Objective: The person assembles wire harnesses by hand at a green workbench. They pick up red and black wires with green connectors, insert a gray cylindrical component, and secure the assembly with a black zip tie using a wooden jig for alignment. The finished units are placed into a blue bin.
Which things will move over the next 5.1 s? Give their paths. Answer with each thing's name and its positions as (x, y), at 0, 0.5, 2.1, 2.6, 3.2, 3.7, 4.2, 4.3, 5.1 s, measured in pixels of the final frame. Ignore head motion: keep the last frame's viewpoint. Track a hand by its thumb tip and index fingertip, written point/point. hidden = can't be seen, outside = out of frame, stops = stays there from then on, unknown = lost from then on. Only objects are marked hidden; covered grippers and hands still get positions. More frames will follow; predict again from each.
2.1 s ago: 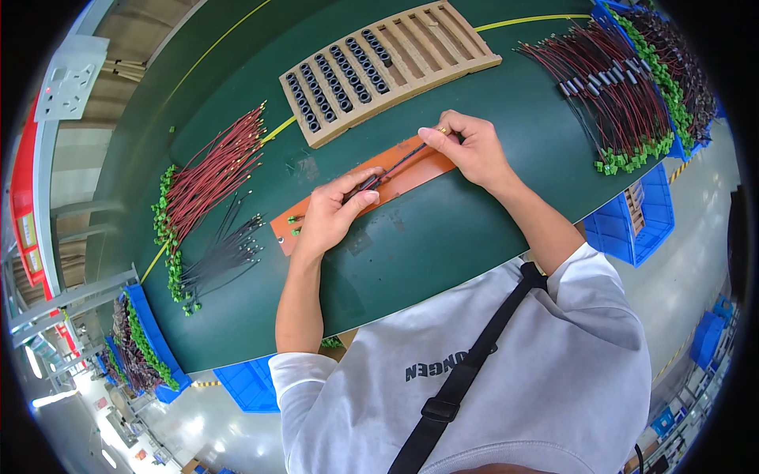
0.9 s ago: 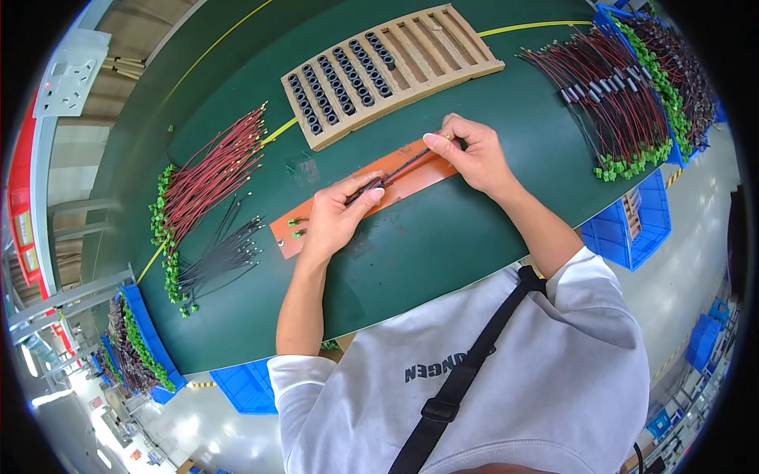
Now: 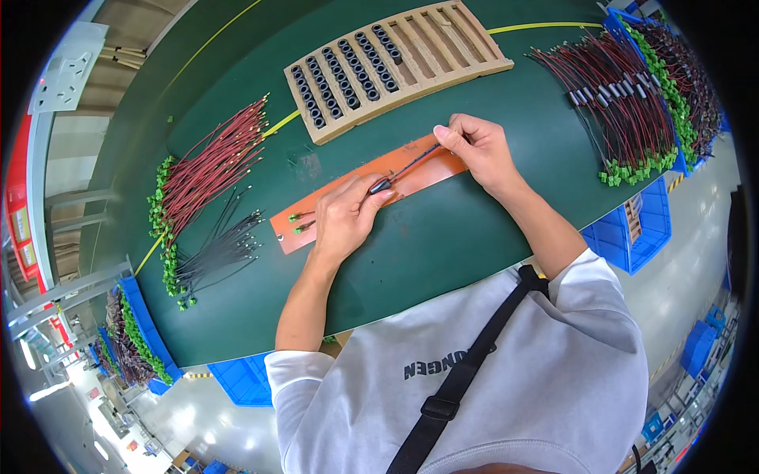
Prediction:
red and black wire harness with gray core and green connectors: (379, 185) (355, 173) (403, 205) (404, 206) (409, 209) (412, 210) (398, 192) (402, 179) (396, 171)
left hand: (388, 191)/(383, 179) (364, 183)/(359, 162) (408, 216)/(406, 199) (409, 214)/(406, 194) (415, 218)/(419, 196) (415, 215)/(426, 196) (402, 204)/(401, 177) (399, 204)/(402, 184) (395, 206)/(406, 205)
right hand: (437, 130)/(453, 148) (412, 160)/(399, 129) (413, 129)/(394, 152) (408, 132)/(396, 139) (414, 130)/(397, 146) (422, 117)/(403, 138) (392, 167)/(387, 177) (398, 152)/(390, 166) (393, 157)/(378, 151)

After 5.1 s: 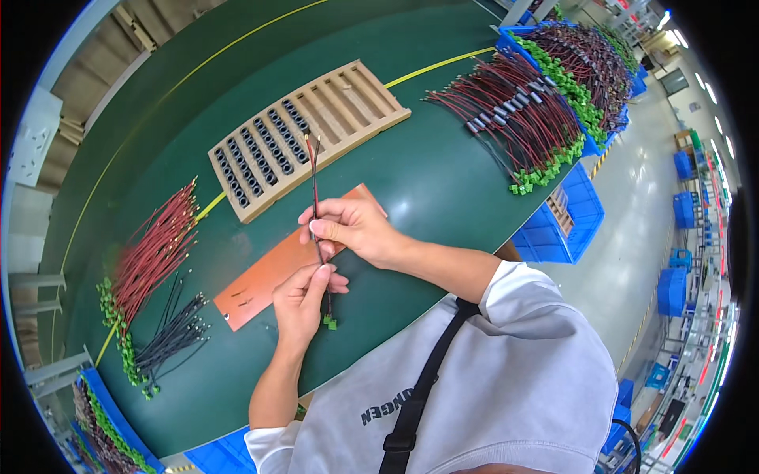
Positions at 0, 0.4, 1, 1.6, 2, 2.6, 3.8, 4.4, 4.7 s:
red and black wire harness with gray core and green connectors: (318, 237) (336, 195) (487, 128) hidden hidden hidden hidden hidden hidden
gray cylindrical ferrite core: (306, 130) (306, 130) (306, 130) (306, 130) (313, 111) (309, 114) (305, 122) (302, 120) (311, 115)
red and black wire pair with green connectors: hidden hidden hidden hidden hidden hidden (182, 356) (103, 383) (136, 365)
left hand: (323, 269)/(333, 266) (349, 285)/(348, 265) (356, 285)/(355, 274) (358, 281)/(356, 273) (169, 277)/(169, 267) (128, 292)/(124, 282) (184, 363)/(180, 353) (111, 372)/(106, 363) (149, 322)/(136, 297)
right hand: (312, 224)/(298, 222) (339, 194)/(322, 185) (487, 135)/(493, 122) (316, 127)/(318, 114) (317, 106)/(328, 98) (313, 113)/(322, 104) (310, 118)/(317, 107) (311, 115)/(318, 103) (319, 109)/(320, 97)

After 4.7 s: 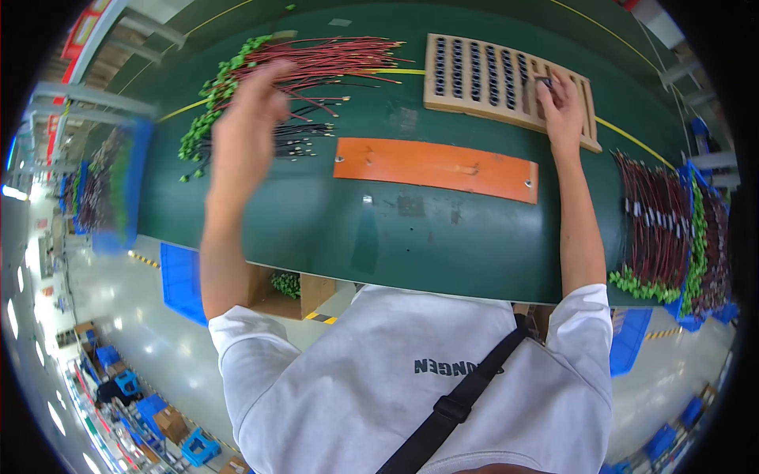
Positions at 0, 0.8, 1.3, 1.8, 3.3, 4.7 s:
gray cylindrical ferrite core: (543, 83) (509, 135) (498, 134) (489, 139) (412, 154) (422, 148)
red and black wire pair with green connectors: (210, 135) (418, 183) (427, 174) (429, 176) (441, 153) (446, 153)
left hand: (278, 101)/(287, 72) (449, 181)/(455, 181) (432, 175)/(448, 164) (436, 177)/(453, 163) (351, 178)/(358, 154) (358, 155)/(360, 145)
right hand: (541, 85)/(545, 78) (516, 142)/(505, 128) (509, 145)/(499, 129) (499, 149)/(491, 134) (427, 155)/(413, 145) (432, 150)/(422, 142)

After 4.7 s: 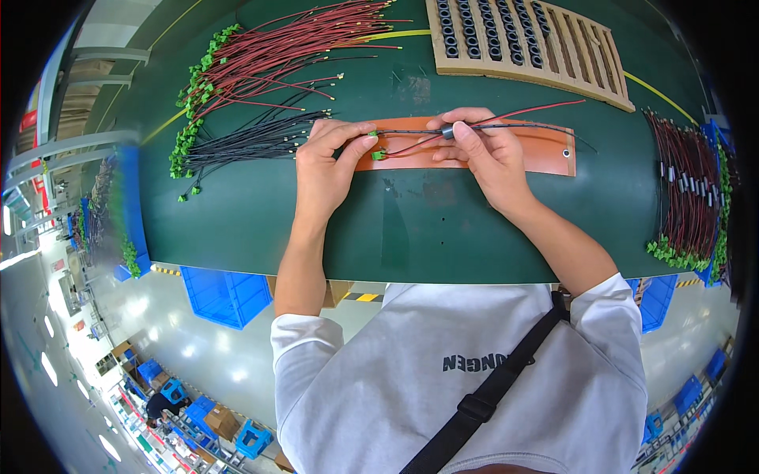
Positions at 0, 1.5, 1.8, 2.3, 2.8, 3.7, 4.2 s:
gray cylindrical ferrite core: (452, 132) (433, 143) (423, 147) (430, 149) (424, 142) (426, 137) (425, 136)
red and black wire pair with green connectors: (474, 127) (466, 140) (475, 123) (391, 119) (372, 98) (385, 93) (393, 94)
left hand: (370, 139)/(370, 127) (378, 153)/(368, 113) (389, 166)/(408, 145) (314, 103)/(324, 74) (346, 161)/(345, 153) (379, 152)/(370, 147) (388, 156)/(376, 155)
right hand: (459, 127)/(444, 117) (432, 146)/(422, 135) (414, 150)/(414, 148) (416, 152)/(420, 153) (417, 120)/(413, 129) (421, 115)/(419, 127) (422, 118)/(420, 132)

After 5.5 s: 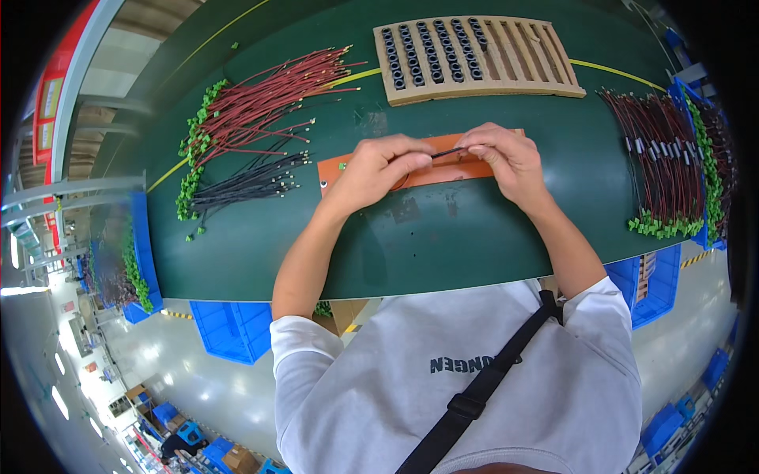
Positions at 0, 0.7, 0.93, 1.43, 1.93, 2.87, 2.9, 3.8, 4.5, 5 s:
gray cylindrical ferrite core: hidden (397, 162) (396, 164) (399, 165) (402, 168) (402, 179) (402, 179) (401, 170) (420, 161) (445, 158)
red and black wire pair with green connectors: (436, 155) (436, 150) (437, 151) (437, 152) (440, 157) (432, 158) (429, 160) (423, 165) (434, 160) (457, 157)
left hand: (424, 159)/(426, 158) (425, 158)/(431, 162) (425, 157)/(431, 161) (428, 157)/(433, 162) (435, 165)/(435, 169) (423, 145)/(430, 141) (418, 140)/(425, 134) (382, 174)/(389, 162) (414, 166)/(413, 163) (443, 164)/(444, 139)
right hand: (473, 143)/(466, 138) (463, 145)/(456, 142) (464, 142)/(459, 142) (457, 147)/(455, 147) (456, 146)/(454, 150) (457, 141)/(464, 154) (458, 139)/(466, 151) (473, 155)/(482, 157) (474, 154)/(484, 157) (493, 153)/(504, 156)

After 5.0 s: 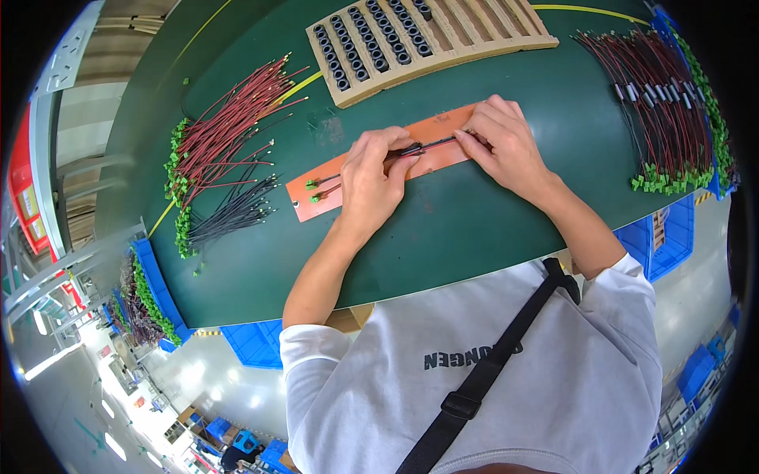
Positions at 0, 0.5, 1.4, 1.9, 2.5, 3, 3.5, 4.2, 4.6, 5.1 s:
red and black wire pair with green connectors: (422, 147) (423, 143) (466, 133) (480, 118) (482, 116) (469, 130) (462, 134) (485, 117) (482, 120) (425, 144)
left hand: (410, 156)/(403, 132) (415, 157)/(401, 126) (456, 138)/(452, 149) (462, 129)/(461, 142) (463, 125)/(465, 138) (465, 130)/(463, 137) (461, 124)/(463, 128) (461, 124)/(458, 129) (458, 124)/(456, 135) (412, 165)/(408, 132)
right hand: (462, 133)/(475, 134) (470, 115)/(482, 121) (469, 125)/(486, 135) (466, 120)/(484, 129) stops

